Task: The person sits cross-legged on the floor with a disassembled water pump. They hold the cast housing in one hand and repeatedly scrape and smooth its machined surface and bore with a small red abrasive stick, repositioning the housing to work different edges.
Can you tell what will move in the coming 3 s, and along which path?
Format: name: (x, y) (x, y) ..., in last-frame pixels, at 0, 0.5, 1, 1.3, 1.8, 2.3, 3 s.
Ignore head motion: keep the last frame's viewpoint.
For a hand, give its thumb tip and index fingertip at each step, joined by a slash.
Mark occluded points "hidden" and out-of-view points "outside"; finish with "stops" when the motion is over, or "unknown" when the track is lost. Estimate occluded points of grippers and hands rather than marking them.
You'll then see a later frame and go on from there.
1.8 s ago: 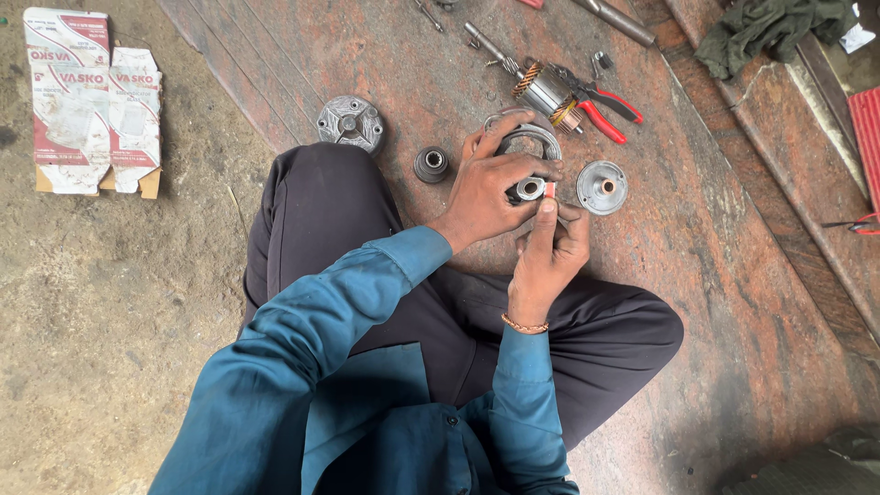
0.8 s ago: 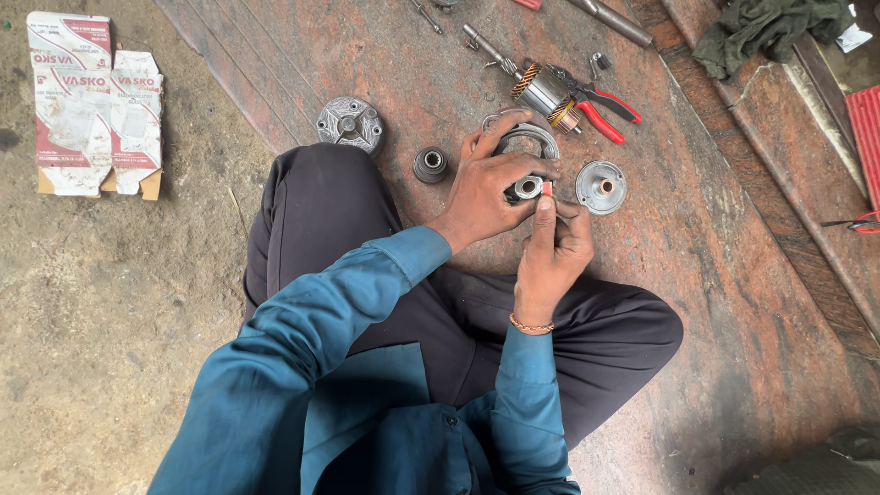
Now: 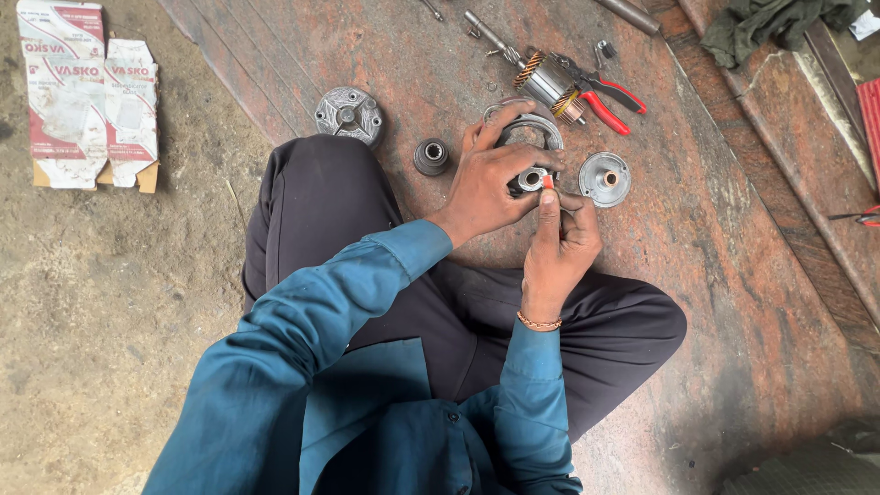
right hand: (550, 194)/(546, 206) (548, 197)/(544, 207) (550, 203)/(547, 212) (548, 205)/(549, 212) stops

